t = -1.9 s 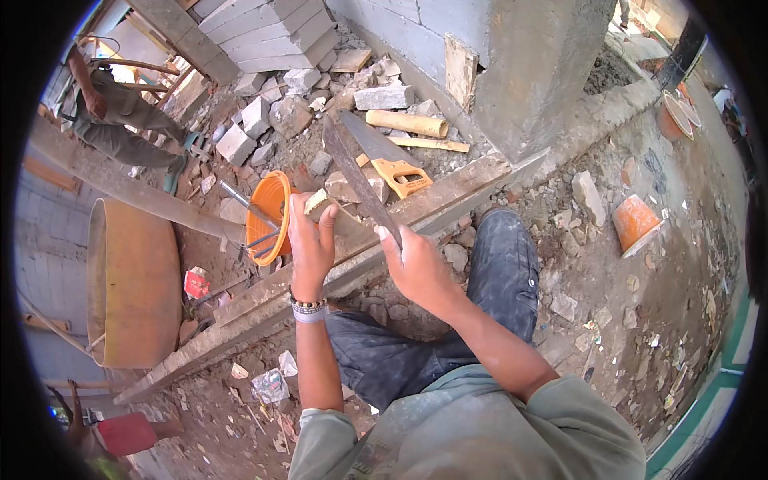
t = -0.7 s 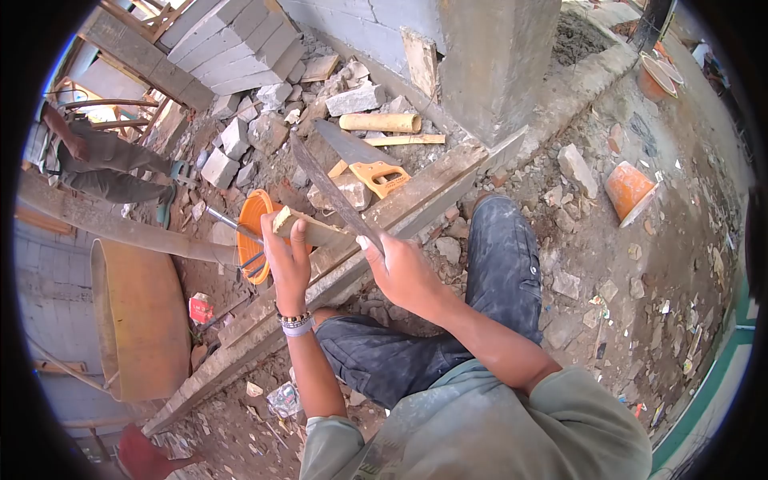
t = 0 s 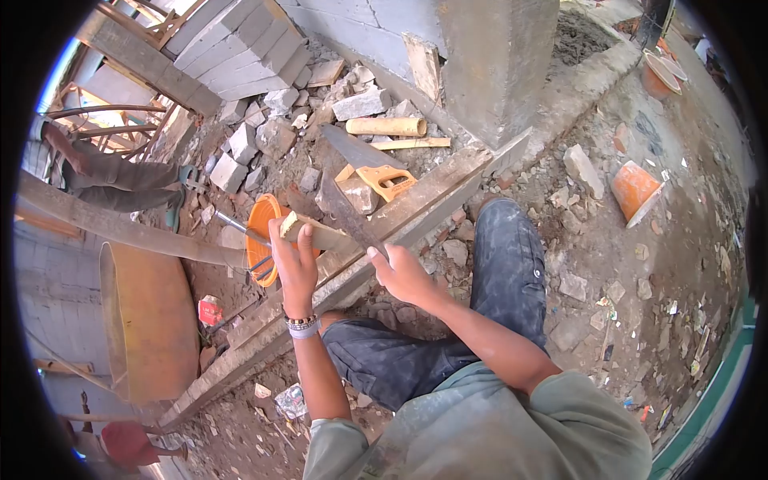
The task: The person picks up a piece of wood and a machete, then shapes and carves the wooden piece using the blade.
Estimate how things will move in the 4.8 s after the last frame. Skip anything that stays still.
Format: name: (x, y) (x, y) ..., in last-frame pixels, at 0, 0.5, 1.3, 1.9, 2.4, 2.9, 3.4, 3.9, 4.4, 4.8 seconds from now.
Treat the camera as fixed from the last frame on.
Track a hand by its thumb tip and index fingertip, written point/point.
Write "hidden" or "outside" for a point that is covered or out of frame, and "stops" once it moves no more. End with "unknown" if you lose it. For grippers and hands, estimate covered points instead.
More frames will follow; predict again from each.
machete: (349, 218) (358, 194) (336, 210) (315, 198) (321, 186) (332, 201) (343, 213) (332, 217) (352, 225) (344, 233)
right hand: (368, 250)/(373, 258) (385, 222)/(376, 256) (358, 244)/(368, 239) (350, 245)/(354, 237) (352, 235)/(358, 225) (365, 250)/(370, 239) (383, 268)/(387, 260) (374, 267)/(378, 260) (379, 254)/(383, 242) (374, 270)/(378, 259)

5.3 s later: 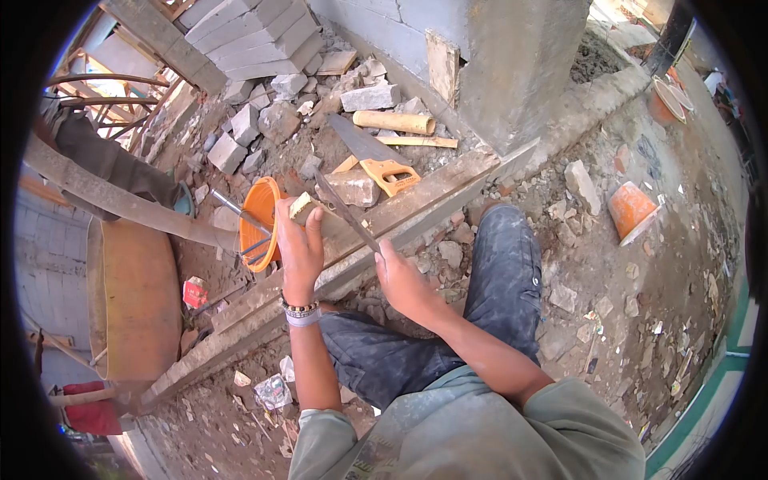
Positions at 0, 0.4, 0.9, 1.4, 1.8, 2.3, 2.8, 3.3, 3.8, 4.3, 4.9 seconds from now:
machete: (347, 214) (343, 197) (352, 198) (354, 217) (347, 201) (350, 206) (373, 224) (388, 239) stops
short pale wood piece: (322, 218) (325, 218) (326, 217) (325, 216) (324, 216) (321, 213) (306, 222) (296, 270) (324, 283) (330, 293) (322, 300)
left hand: (317, 208)/(302, 203) (318, 208)/(304, 202) (320, 204)/(304, 199) (318, 205)/(302, 200) (318, 205)/(302, 200) (316, 202)/(300, 198) (286, 203)/(279, 198) (237, 243)/(257, 229) (273, 251)/(290, 241) (277, 254)/(300, 243) (275, 255)/(290, 252)
right hand: (377, 256)/(381, 252) (375, 251)/(379, 244) (381, 248)/(386, 245) (381, 255)/(386, 251) (374, 249)/(380, 244) (379, 251)/(384, 248) (391, 250)/(389, 248) (412, 267)/(410, 272) (416, 266)/(414, 270) stops

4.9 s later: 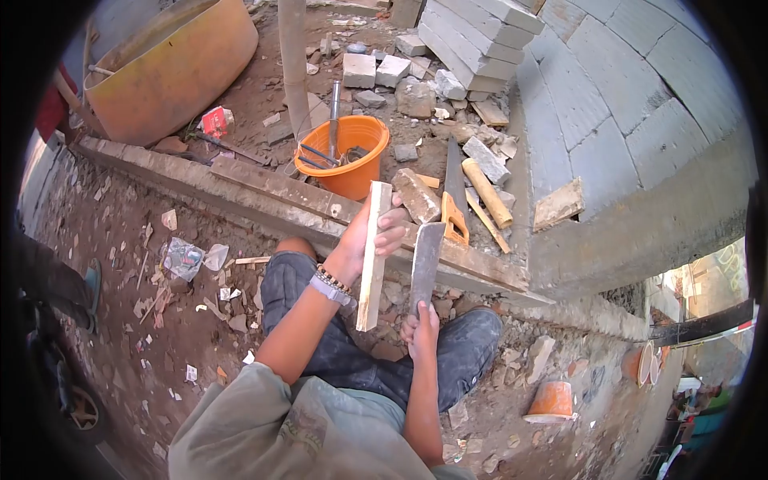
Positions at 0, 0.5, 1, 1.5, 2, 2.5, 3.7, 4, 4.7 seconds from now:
machete: (425, 266) (425, 267) (425, 266) (426, 265) (425, 267) (438, 268) (523, 153) (469, 172) (471, 165)
short pale wood piece: (373, 257) (364, 258) (369, 262) (396, 264) (415, 195) (421, 190) (433, 201) stops
left hand: (378, 190)/(395, 202) (376, 195)/(388, 200) (350, 190)/(397, 200) (376, 207)/(412, 217) (420, 182)/(417, 164) (431, 177)/(425, 149) (442, 195)/(435, 175) (443, 198)/(436, 178) (445, 200)/(439, 179)
right hand: (422, 302)/(416, 303) (423, 301)/(414, 301) (423, 301)/(413, 304) (422, 301)/(414, 306) (422, 301)/(415, 306) (431, 303)/(422, 308) (495, 226)/(490, 225) (472, 228)/(474, 223) (468, 227)/(471, 224)

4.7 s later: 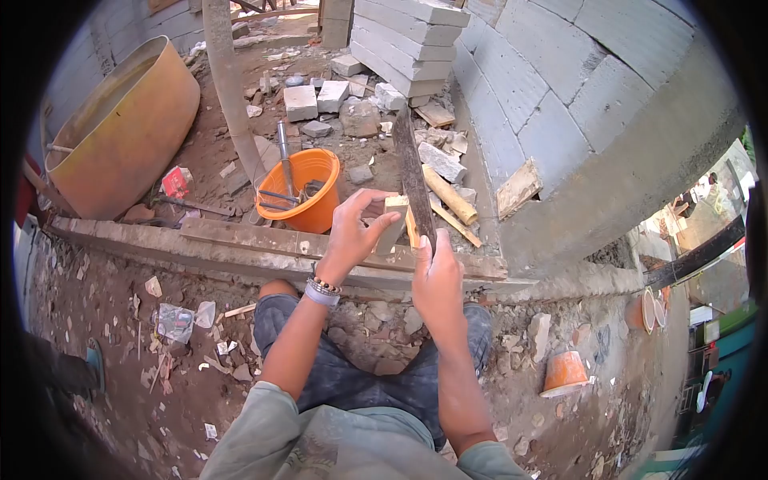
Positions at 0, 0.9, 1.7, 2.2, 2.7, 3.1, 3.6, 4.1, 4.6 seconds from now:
machete: (414, 180) (451, 154) (407, 224) (431, 169) (449, 162) (462, 151) (422, 190) (448, 181) (415, 182)
short pale wood piece: (391, 222) (397, 225) (397, 225) (400, 225) stops
right hand: (424, 240)/(428, 236) (446, 236)/(443, 231) (418, 267)/(422, 269) (435, 247)/(434, 245) (446, 248)/(448, 246) (456, 241)/(455, 239) (429, 251)/(431, 250) (444, 246)/(437, 242) (421, 248)/(427, 246)

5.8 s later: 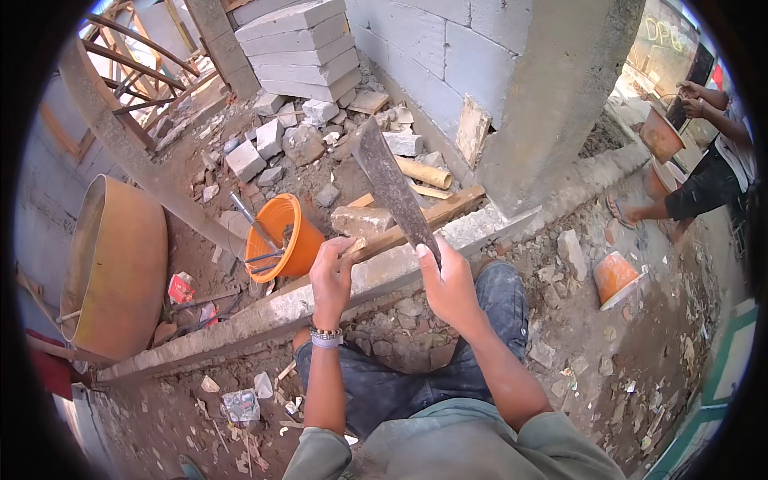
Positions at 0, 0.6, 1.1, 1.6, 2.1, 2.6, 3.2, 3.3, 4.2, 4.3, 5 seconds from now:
machete: (394, 190) (448, 230) (391, 216) (386, 208) (380, 212) (378, 197) (393, 177) (379, 209) (388, 168) (375, 216) (389, 179)
short pale wood piece: (356, 250) (373, 250) (377, 251) stops
left hand: (351, 257)/(349, 242) (368, 253)/(363, 237) (368, 248)/(363, 233) (374, 251)/(370, 235) stops
right hand: (421, 250)/(420, 252) (458, 274)/(443, 292) (416, 269)/(419, 270) (416, 261)/(415, 261) (410, 260)/(413, 259) (406, 254)/(414, 258) (416, 250)/(417, 249) (406, 261)/(413, 262) (417, 250)/(416, 252) (407, 260)/(416, 263) (413, 246)/(413, 247)

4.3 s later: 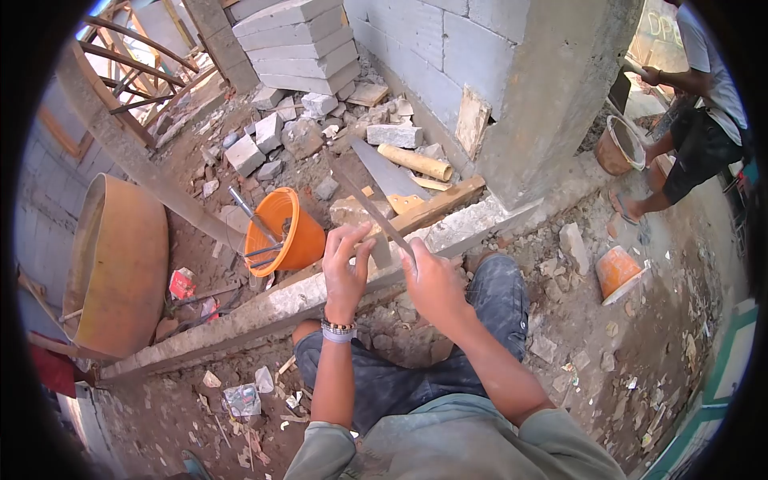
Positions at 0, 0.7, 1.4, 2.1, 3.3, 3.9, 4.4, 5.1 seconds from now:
machete: (371, 209) (383, 171) (387, 200) (376, 205) (372, 177) (386, 203) (387, 176) (397, 173)
right hand: (403, 253)/(413, 256) (408, 239)/(408, 240) (401, 245)/(397, 257) (399, 249)/(403, 248) (404, 252)/(408, 248) (405, 246)/(402, 247) (412, 246)/(413, 245) (412, 241)/(409, 242)

